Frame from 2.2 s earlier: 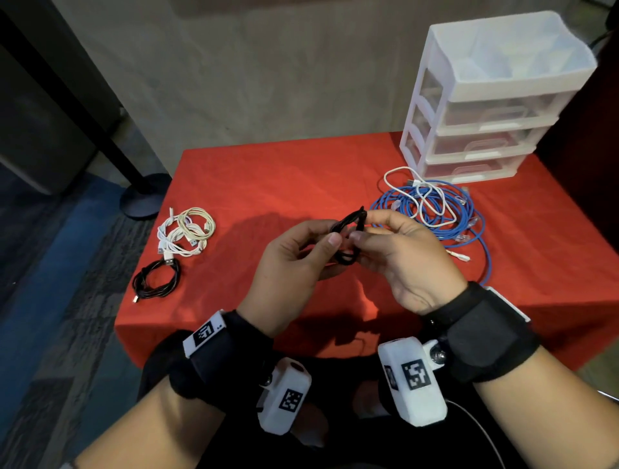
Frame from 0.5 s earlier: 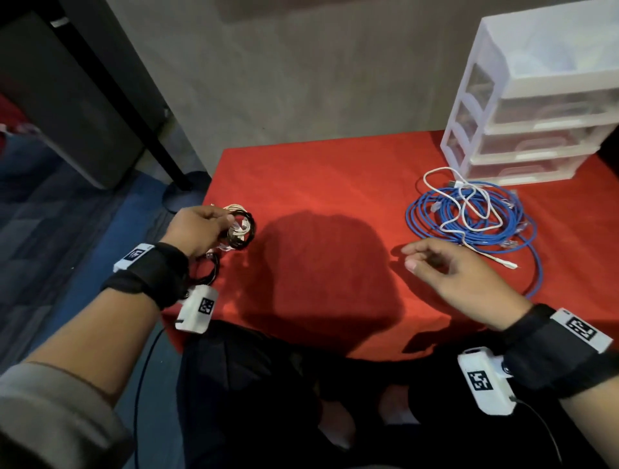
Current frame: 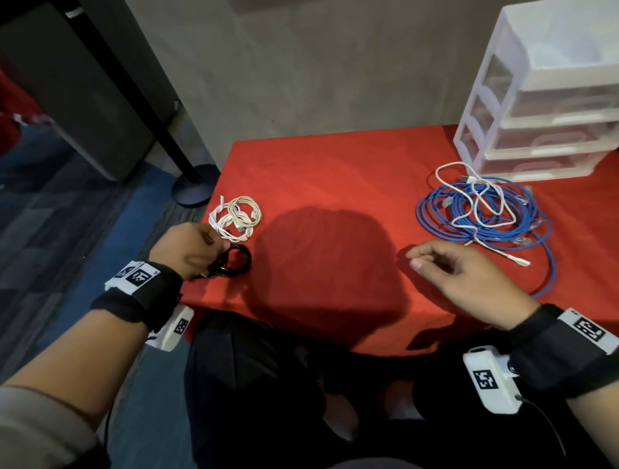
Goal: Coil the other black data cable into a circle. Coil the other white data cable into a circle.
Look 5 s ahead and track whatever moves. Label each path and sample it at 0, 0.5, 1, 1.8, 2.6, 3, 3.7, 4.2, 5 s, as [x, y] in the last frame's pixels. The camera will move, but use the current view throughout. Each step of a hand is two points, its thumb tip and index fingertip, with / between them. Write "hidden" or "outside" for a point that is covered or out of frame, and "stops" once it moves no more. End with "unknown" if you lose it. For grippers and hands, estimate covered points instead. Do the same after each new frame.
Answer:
white data cable: [479, 201] [483, 199] [472, 198] [416, 162] [422, 196] [415, 210] [368, 215] [397, 232] [407, 204]
left hand: [225, 241]/[217, 248] [357, 229]/[351, 244] [423, 216]/[434, 217] [296, 165]/[313, 169] [351, 183]/[357, 180] [387, 214]/[399, 221] [302, 163]/[315, 181] [375, 193]/[381, 218] [375, 206]/[385, 210]
right hand: [411, 263]/[407, 262] [496, 233]/[494, 225] [441, 237]/[431, 228] [458, 212]/[462, 203] [468, 147]/[468, 158] [461, 163]/[457, 154] [414, 239]/[436, 252] [390, 221]/[388, 213] [422, 215]/[429, 214]

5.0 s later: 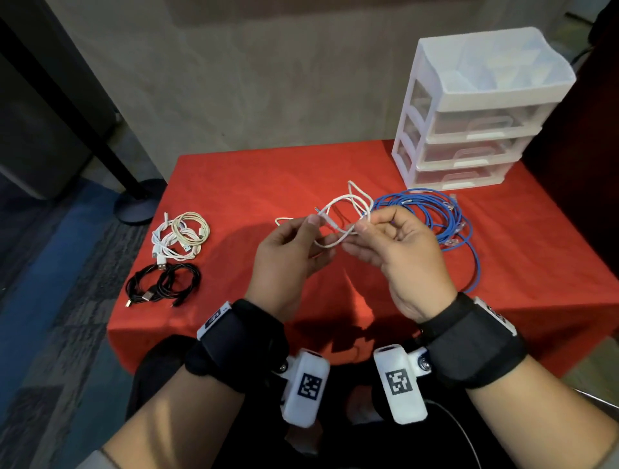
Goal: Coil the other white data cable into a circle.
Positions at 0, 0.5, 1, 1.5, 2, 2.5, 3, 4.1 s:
white data cable: [342, 216] [341, 212] [333, 212] [320, 236] [308, 233] [320, 240] [306, 246] [267, 236]
left hand: [316, 218]/[326, 222] [314, 212]/[325, 214] [309, 205]/[317, 209] [286, 208]/[305, 212] [282, 210]/[293, 216] [313, 218]/[328, 239] [298, 210]/[313, 231] [248, 186]/[260, 196]
right hand: [359, 225]/[365, 223] [362, 218]/[363, 218] [344, 227]/[347, 229] [336, 225]/[330, 210] [331, 221]/[329, 224] [323, 216]/[323, 220] [313, 211]/[312, 222] [302, 270]/[303, 282]

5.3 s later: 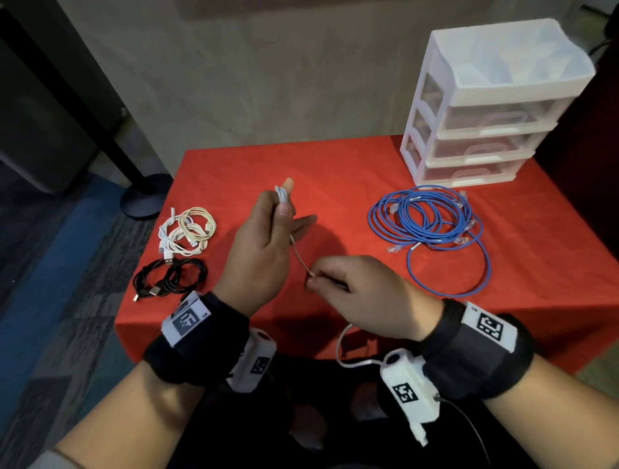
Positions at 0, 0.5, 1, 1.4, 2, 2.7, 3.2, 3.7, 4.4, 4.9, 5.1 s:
white data cable: [288, 218] [338, 237] [300, 239] [273, 221] [304, 214] [286, 228] [324, 215] [325, 220] [269, 202] [306, 201] [314, 203]
left hand: [287, 204]/[297, 210] [324, 232]/[330, 263] [274, 214]/[282, 231] [243, 197]/[253, 210] [276, 202]/[291, 215] [266, 197]/[291, 200] [300, 208]/[319, 224] [306, 204]/[325, 221] [239, 179]/[257, 197] [276, 182]/[293, 192] [281, 190]/[304, 200]
right hand: [312, 280]/[313, 292] [329, 245]/[343, 235] [347, 237]/[339, 243] [362, 243]/[357, 245] [359, 196]/[345, 198] [327, 302]/[327, 308] [327, 221]/[320, 217] [323, 236]/[318, 223] [391, 217]/[401, 217] [353, 209]/[360, 211] [336, 210]/[338, 210]

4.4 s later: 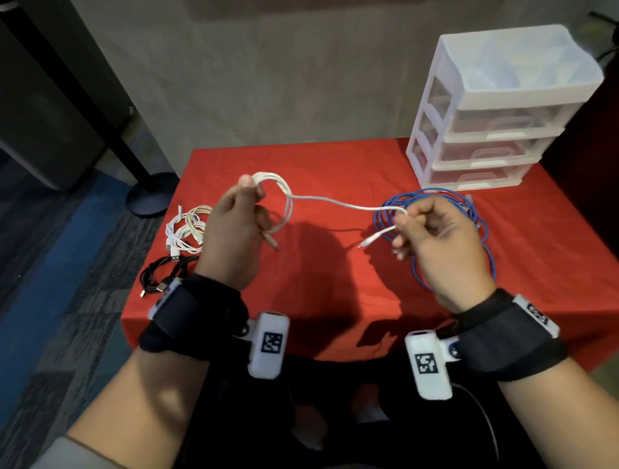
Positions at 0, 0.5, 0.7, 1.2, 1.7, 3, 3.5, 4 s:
white data cable: [278, 201] [313, 200] [321, 203] [309, 225] [331, 261] [342, 252] [350, 251] [340, 243]
left hand: [249, 178]/[266, 196] [284, 181]/[302, 191] [289, 189]/[313, 199] [286, 194]/[302, 220] [321, 221]/[332, 253] [325, 221]/[326, 246] [333, 215]/[331, 241] [323, 214]/[331, 234]
right hand: [398, 218]/[407, 218] [361, 209]/[367, 211] [343, 210]/[345, 210] [346, 237]/[355, 198] [350, 202]/[358, 199] [349, 252]/[354, 223] [351, 259]/[341, 210] [351, 233]/[353, 229]

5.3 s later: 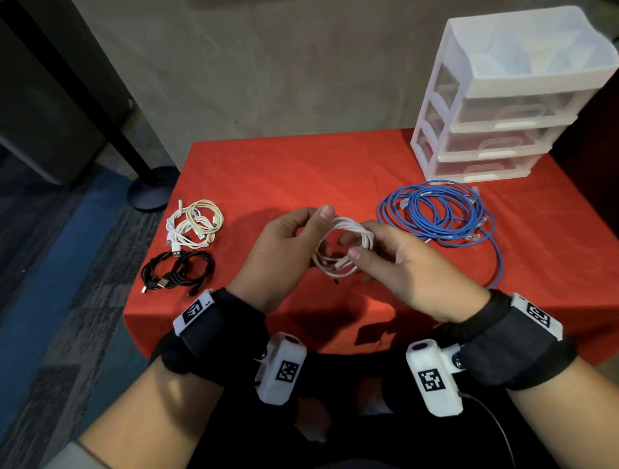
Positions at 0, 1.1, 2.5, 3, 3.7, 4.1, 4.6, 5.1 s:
white data cable: [342, 247] [312, 215] [320, 237] [327, 241] [343, 238] [323, 221] [348, 249] [331, 240]
left hand: [327, 210]/[339, 229] [296, 218]/[301, 222] [303, 232]/[311, 239] [309, 229]/[315, 230] [332, 249]/[333, 254] [307, 224]/[313, 234] [333, 248]/[331, 260] [313, 235]/[317, 240]
right hand: [347, 251]/[341, 243] [349, 246]/[343, 242] [333, 263]/[341, 233] [338, 241]/[342, 237] [351, 240]/[354, 243] [372, 233]/[362, 241] [340, 250]/[342, 218] [344, 225]/[332, 233]

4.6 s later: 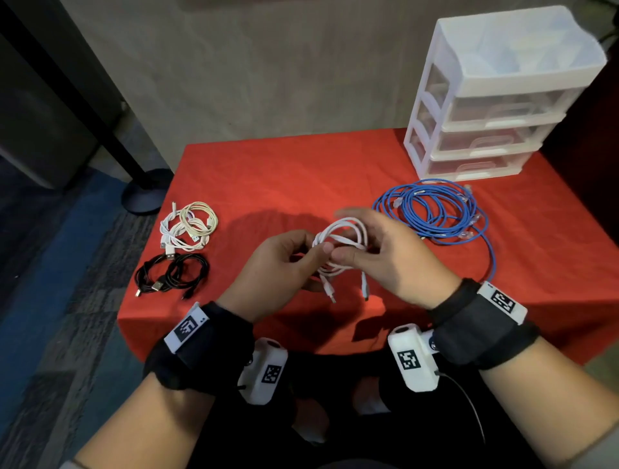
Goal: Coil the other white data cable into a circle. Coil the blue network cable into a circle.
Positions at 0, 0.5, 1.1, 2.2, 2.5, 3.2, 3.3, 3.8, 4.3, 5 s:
white data cable: [341, 249] [325, 240] [185, 234] [196, 232] stops
blue network cable: [438, 208] [438, 208] [438, 208] [422, 206] [408, 199] [293, 148] [292, 167] [315, 210] [255, 169] [313, 197]
blue network cable: [410, 210] [410, 210] [410, 210] [410, 210] [416, 212] [308, 194] [308, 199] [350, 216] [432, 204] [432, 199]
left hand: [327, 248]/[325, 260] [306, 235]/[310, 240] [179, 227]/[169, 236] [411, 246]/[421, 224] [395, 213]/[393, 212] [277, 139]/[282, 149] [286, 159]/[290, 168] [314, 190]/[325, 196] [229, 150]/[250, 162] [278, 188]/[290, 197]
right hand: [333, 250]/[335, 218] [337, 225]/[326, 233] [344, 240]/[337, 239] [427, 251]/[422, 243] [416, 278]/[411, 234] [422, 261]/[423, 232] [397, 243]/[405, 224] [357, 205]/[356, 196] [486, 179]/[485, 181] [378, 205]/[367, 206]

